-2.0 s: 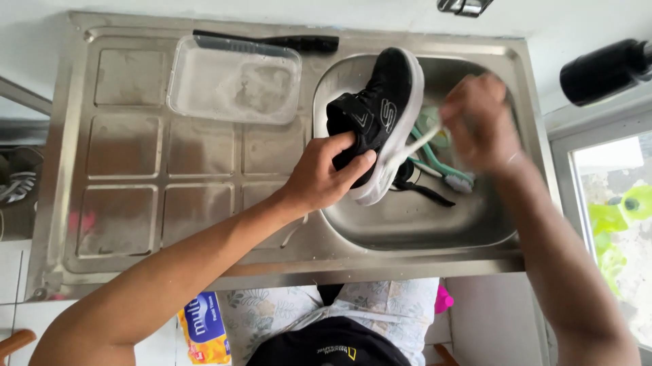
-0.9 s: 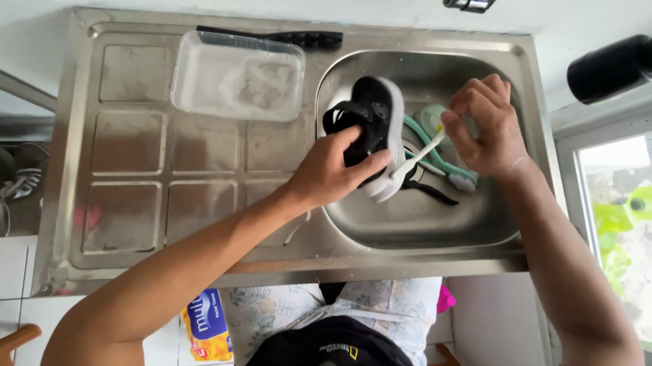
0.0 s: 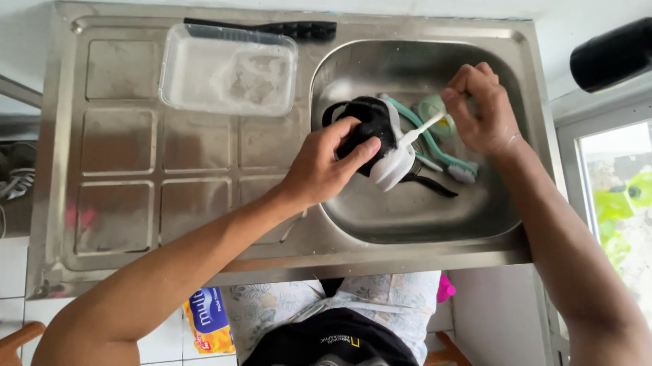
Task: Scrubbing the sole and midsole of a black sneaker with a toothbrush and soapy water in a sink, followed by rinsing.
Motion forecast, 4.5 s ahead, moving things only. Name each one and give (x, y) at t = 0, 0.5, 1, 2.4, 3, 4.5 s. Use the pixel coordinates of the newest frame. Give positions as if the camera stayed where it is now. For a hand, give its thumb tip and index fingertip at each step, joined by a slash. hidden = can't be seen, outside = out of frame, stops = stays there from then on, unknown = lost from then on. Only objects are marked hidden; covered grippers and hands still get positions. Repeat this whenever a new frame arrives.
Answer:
black sneaker with white sole: (377, 138) (380, 134) (401, 119) (384, 172) (392, 165) (377, 115)
white and green toothbrush: (434, 120) (437, 115) (453, 90) (450, 151) (468, 119) (452, 83)
left hand: (378, 146)/(377, 147) (367, 132)/(369, 133) (360, 154)/(371, 151) (412, 137)/(401, 99) (410, 153)/(400, 80) (357, 80)/(327, 76)
right hand: (445, 101)/(449, 114) (444, 99)/(449, 107) (480, 67)/(417, 96) (467, 100)/(476, 129) (486, 83)/(491, 115) (444, 89)/(435, 115)

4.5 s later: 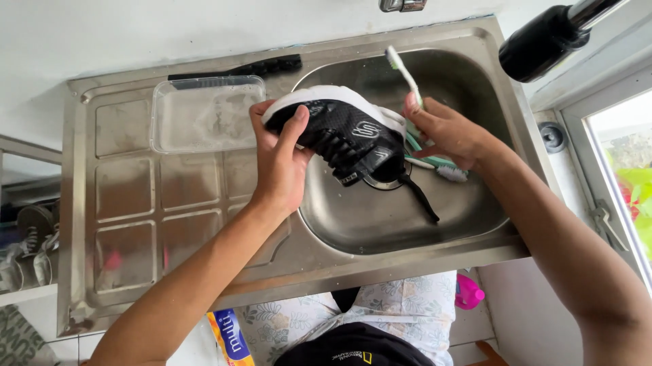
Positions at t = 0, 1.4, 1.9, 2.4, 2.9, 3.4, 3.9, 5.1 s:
black sneaker with white sole: (341, 130) (379, 167) (378, 179) (373, 186) (366, 190) (370, 191) (377, 201) (359, 183)
white and green toothbrush: (413, 87) (434, 105) (407, 139) (392, 167) (384, 190) (390, 195) (384, 128) (423, 128)
left hand: (305, 104)/(284, 104) (361, 148)/(365, 162) (369, 157)/(374, 173) (370, 154)/(377, 174) (369, 154)/(375, 177) (369, 158)/(371, 180) (376, 162)/(371, 181) (379, 223)/(376, 160)
right hand: (404, 95)/(406, 120) (447, 83)/(452, 96) (397, 118)/(418, 130) (377, 142)/(403, 155) (369, 166)/(396, 184) (378, 181)/(407, 196) (390, 110)/(379, 135) (433, 100)/(446, 114)

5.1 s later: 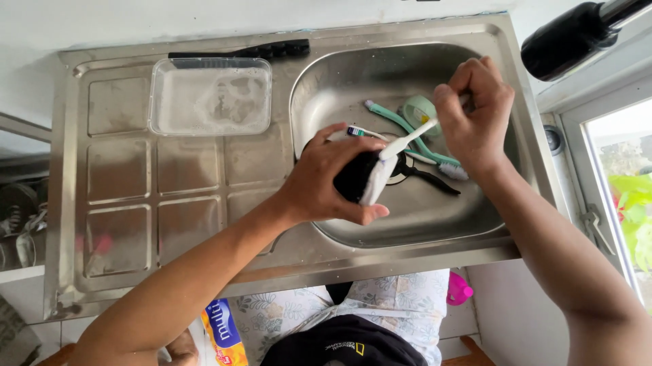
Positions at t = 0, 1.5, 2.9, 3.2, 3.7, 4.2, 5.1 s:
black sneaker with white sole: (365, 175) (364, 168) (358, 165) (358, 165) (360, 164) (350, 143) (377, 122)
white and green toothbrush: (432, 122) (433, 126) (414, 151) (423, 121) (418, 141) (406, 77) (418, 95)
left hand: (383, 216)/(384, 152) (390, 202)/(389, 140) (382, 196)/(380, 137) (383, 200)/(383, 140) (385, 193)/(381, 133) (390, 138)/(361, 83) (326, 101)/(326, 71)
right hand: (443, 94)/(456, 109) (447, 98)/(459, 120) (433, 106)/(442, 126) (439, 98)/(449, 116) (430, 105)/(441, 126) (407, 91)/(390, 98) (406, 108)/(395, 113)

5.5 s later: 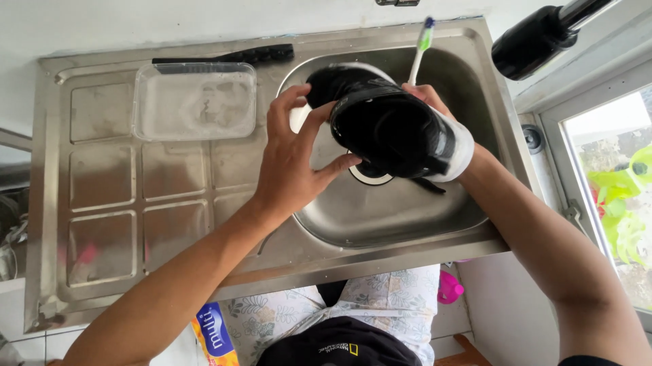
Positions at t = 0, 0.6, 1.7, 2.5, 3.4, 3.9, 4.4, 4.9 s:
black sneaker with white sole: (387, 124) (355, 120) (329, 114) (325, 105) (324, 95) (360, 118) (407, 126) (444, 145)
white and green toothbrush: (416, 67) (395, 142) (410, 77) (395, 110) (376, 190) (365, 203) stops
left hand: (358, 158)/(338, 100) (353, 152)/(332, 136) (334, 138)/(329, 122) (327, 131)/(320, 113) (330, 131)/(322, 120) (349, 154)/(344, 122) (401, 152)/(394, 132) (432, 134)/(415, 114)
right hand: (406, 86)/(393, 111) (390, 107)/(365, 134) (415, 77)/(423, 77) (406, 92)/(410, 104) (374, 192)/(375, 185) (449, 43)/(432, 21) (480, 6)/(454, 37) (475, 71)/(452, 96)

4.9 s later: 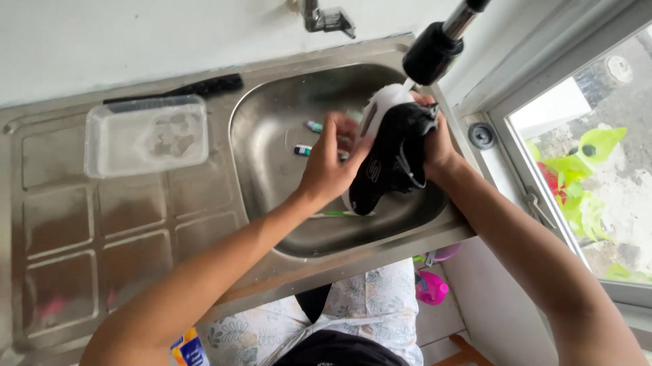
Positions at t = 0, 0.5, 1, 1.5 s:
black sneaker with white sole: (389, 147) (406, 137) (390, 131) (363, 119)
left hand: (376, 138)/(361, 122) (398, 120)/(385, 85) (396, 109)/(372, 107) (344, 93)/(329, 105)
right hand: (404, 78)/(389, 103) (439, 64)/(392, 79) (428, 77)/(403, 76) (382, 113)/(384, 97)

